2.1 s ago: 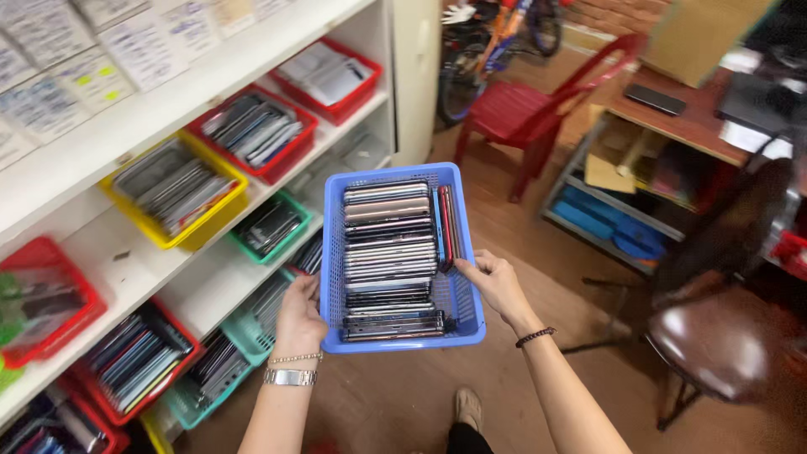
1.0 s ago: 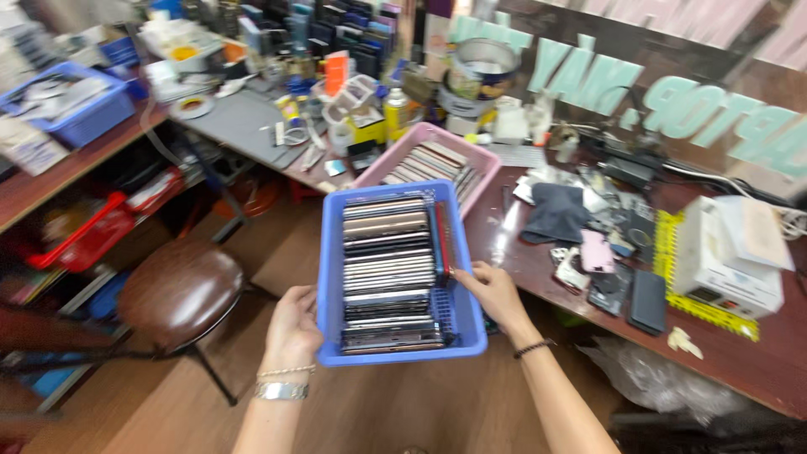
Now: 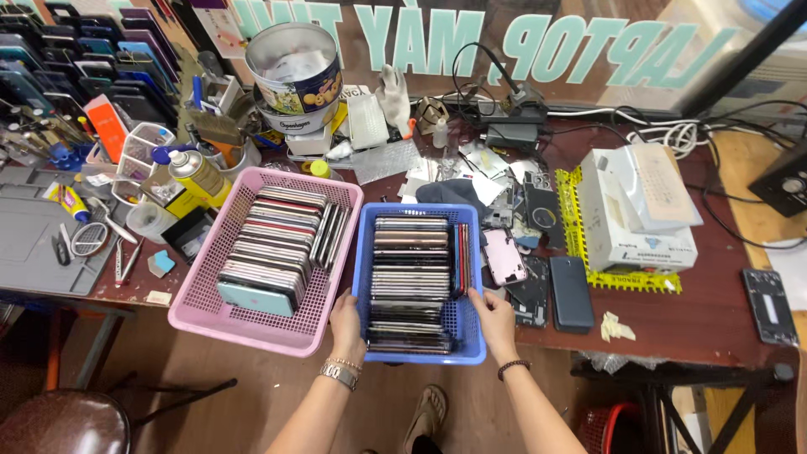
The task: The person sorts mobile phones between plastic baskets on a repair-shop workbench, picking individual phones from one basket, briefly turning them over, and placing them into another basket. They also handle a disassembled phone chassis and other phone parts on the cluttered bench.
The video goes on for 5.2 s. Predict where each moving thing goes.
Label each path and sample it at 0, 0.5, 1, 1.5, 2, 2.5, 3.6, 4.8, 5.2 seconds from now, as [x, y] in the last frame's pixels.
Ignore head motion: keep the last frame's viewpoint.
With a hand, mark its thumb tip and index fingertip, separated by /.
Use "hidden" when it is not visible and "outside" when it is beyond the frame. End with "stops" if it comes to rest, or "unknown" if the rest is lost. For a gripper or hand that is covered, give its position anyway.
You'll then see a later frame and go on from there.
blue plastic basket of phones: [417, 282] [418, 264] stops
thick stack of phones with black top: [411, 236] [411, 236] [411, 236] [420, 234] [433, 218] [420, 214] [326, 235] [311, 209] [319, 212]
left hand: [352, 294]/[353, 286] [407, 273]/[399, 245] [419, 285]/[421, 260] [425, 288]/[429, 268] [411, 219]/[414, 215] [393, 220]/[427, 222] [292, 227]/[317, 219] [282, 207]/[306, 203] [298, 219]/[304, 221]
right hand: [472, 293]/[484, 314] [437, 251]/[442, 224] [435, 254]/[433, 220] [441, 247]/[443, 213] [447, 223]/[449, 211] [418, 232]/[435, 197] [343, 232]/[356, 206] [326, 231]/[320, 203] [377, 182]/[379, 174]

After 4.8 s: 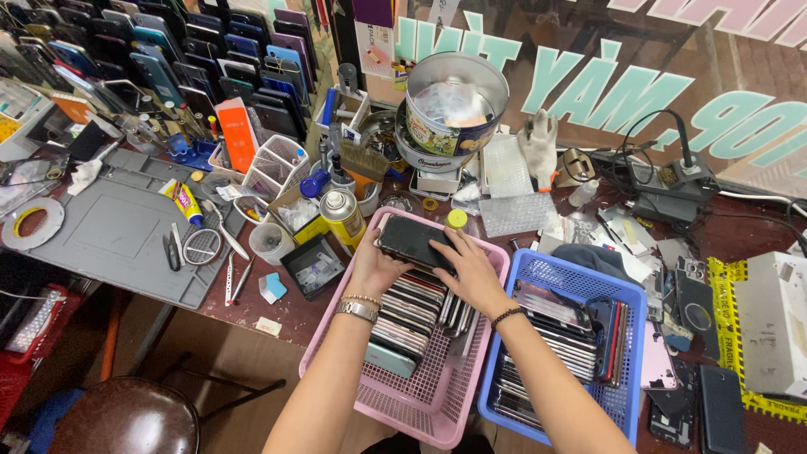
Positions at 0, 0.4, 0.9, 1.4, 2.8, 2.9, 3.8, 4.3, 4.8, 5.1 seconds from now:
thick stack of phones with black top: [416, 242] [414, 241] [408, 235] [413, 237] [493, 304] [493, 308] [490, 322] [488, 323] [391, 356] [362, 351]
teal phone: [386, 359] [386, 359] [386, 359] [386, 359] [376, 349] [375, 351] [381, 356] [385, 343] [321, 283] [333, 294]
left hand: [378, 229]/[400, 227] [392, 244]/[392, 243] [399, 249]/[389, 256] [394, 241]/[398, 247] [370, 351]/[376, 334] [368, 348]/[373, 340] [384, 350]/[389, 328] [392, 334]/[397, 334] [334, 259]/[329, 242] [346, 271]/[343, 258]
right hand: [432, 271]/[430, 241] [495, 229]/[493, 217] [496, 253]/[484, 248] [439, 243]/[439, 244] [502, 292]/[482, 289] [503, 295]/[481, 291] [510, 312]/[489, 300] [497, 313]/[486, 302] [398, 359]/[418, 305] [379, 371]/[374, 314]

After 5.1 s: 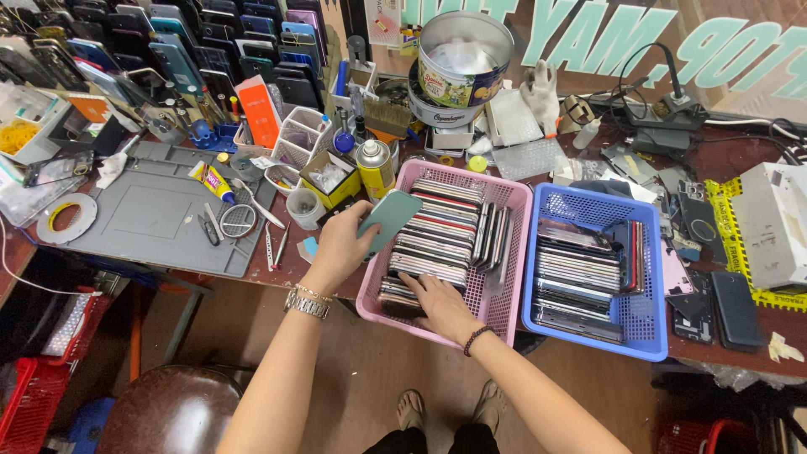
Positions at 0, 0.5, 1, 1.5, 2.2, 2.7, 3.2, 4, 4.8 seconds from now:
teal phone: [388, 221] [415, 227] [480, 291] [477, 300] [492, 297] stops
rose-gold phone with black front: hidden hidden hidden hidden hidden hidden hidden [530, 246] [510, 247]
left hand: [380, 225]/[375, 214] [396, 234]/[396, 219] [471, 285]/[463, 274] [469, 287]/[461, 281] [423, 325]/[412, 264] [465, 293]/[444, 240] [544, 293]/[540, 265] [525, 314]/[521, 274] [508, 269]/[508, 261]
right hand: [416, 324]/[404, 273] [410, 284]/[411, 267] [516, 267]/[519, 251] [469, 276]/[472, 257] [447, 283]/[454, 290] [490, 259]/[485, 251] [571, 265]/[569, 258] [534, 281]/[538, 257] [539, 252]/[536, 249]

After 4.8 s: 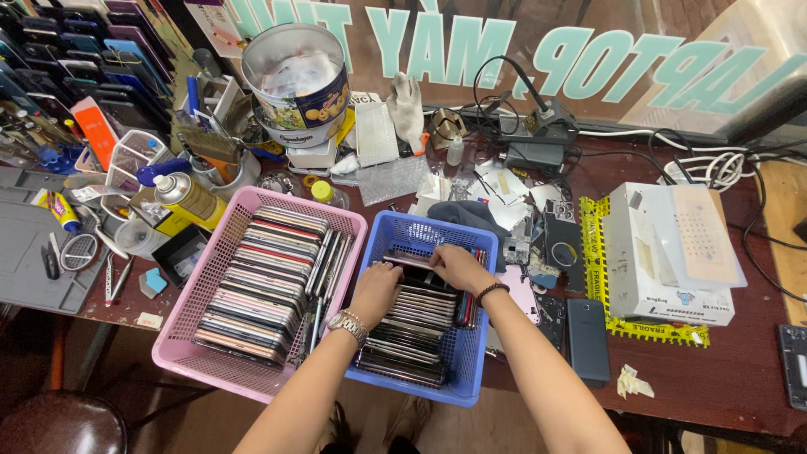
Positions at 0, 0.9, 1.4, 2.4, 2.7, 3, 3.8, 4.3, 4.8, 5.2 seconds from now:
black disassembled phone chassis: hidden hidden [429, 280] [406, 253] [399, 255] [388, 260] [401, 269] stops
rose-gold phone with black front: [409, 262] [410, 259] [413, 246] [446, 213] [415, 229] [406, 250] [426, 258] [436, 265] stops
phone housing with white inside: hidden hidden hidden hidden hidden hidden hidden [314, 224] [319, 231] [288, 237]
left hand: [398, 287]/[399, 279] [396, 300]/[401, 284] [416, 266]/[411, 257] [389, 256]/[393, 256] [388, 258]/[393, 256] [389, 257]/[392, 257] [333, 243]/[324, 218] [342, 264]/[332, 236] [344, 274]/[332, 240] [343, 275]/[337, 259]
right hand: [437, 267]/[435, 264] [429, 287]/[434, 270] [431, 257]/[434, 247] [469, 224]/[471, 218] [436, 248]/[438, 236] [416, 275]/[416, 261] [448, 283]/[448, 265] [345, 236]/[341, 227] [347, 239]/[350, 235] [332, 264]/[325, 253]

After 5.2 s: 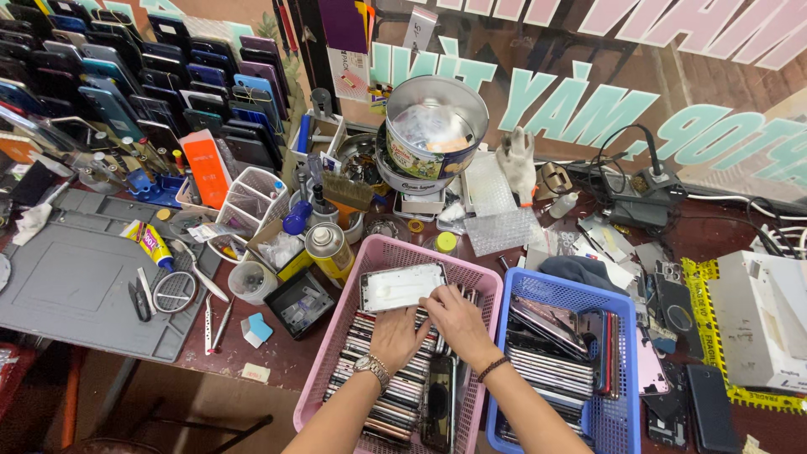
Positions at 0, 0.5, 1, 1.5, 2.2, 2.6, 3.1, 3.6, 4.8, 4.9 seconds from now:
rose-gold phone with black front: [550, 322] [550, 322] [550, 322] [528, 310] [584, 284] [525, 291] [514, 294] [518, 292] [551, 299] [551, 299]
phone housing with white inside: [402, 286] [411, 267] [416, 268] [416, 268] [416, 268] [416, 268] [416, 268] [416, 268] hidden hidden
pink iPhone back housing: hidden hidden hidden hidden [511, 315] [509, 323] [513, 323] hidden [546, 318] [546, 318]
left hand: [429, 321]/[416, 301] [431, 317]/[415, 282] [425, 301]/[414, 263] [495, 317]/[490, 309] [482, 316]/[486, 307] [484, 317]/[487, 316] [489, 311]/[497, 304] [490, 306]/[496, 299] [383, 323]/[377, 319] [369, 344]/[364, 339]
right hand: [430, 313]/[424, 300] [433, 276]/[433, 271] [462, 282]/[462, 265] [524, 330]/[518, 308] [581, 295]/[582, 280] [529, 298]/[525, 285] [516, 304]/[508, 289] [525, 305]/[514, 285] [403, 386]/[396, 370] [395, 403]/[394, 378]

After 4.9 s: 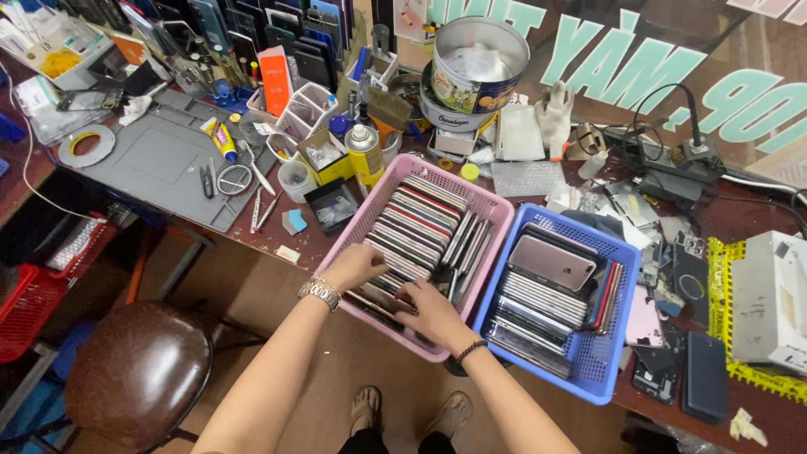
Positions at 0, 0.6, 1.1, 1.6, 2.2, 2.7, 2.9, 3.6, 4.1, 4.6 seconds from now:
small bunch of gold-edged phone housings: [376, 306] [392, 298] [389, 298] [420, 281] [468, 241] [466, 254] [480, 250] [500, 252] [483, 256] [406, 233]
black phone back with round sticker: hidden hidden hidden hidden hidden hidden hidden [504, 251] [516, 245] [494, 237]
left hand: [386, 269]/[382, 265] [370, 293]/[381, 276] [373, 295]/[379, 282] [362, 226]/[368, 223] [445, 227]/[447, 220] [450, 239]/[479, 246] [463, 228]/[498, 238] [484, 232]/[506, 242] [489, 239]/[507, 248] [371, 209]/[418, 209]
right hand: [399, 317]/[402, 297] [407, 320]/[408, 301] [403, 319]/[406, 297] [426, 291]/[433, 291] [470, 258]/[484, 253] [464, 288]/[492, 266] [539, 253]/[527, 257] [520, 268]/[525, 271] [512, 276]/[525, 272] [519, 256]/[513, 238]

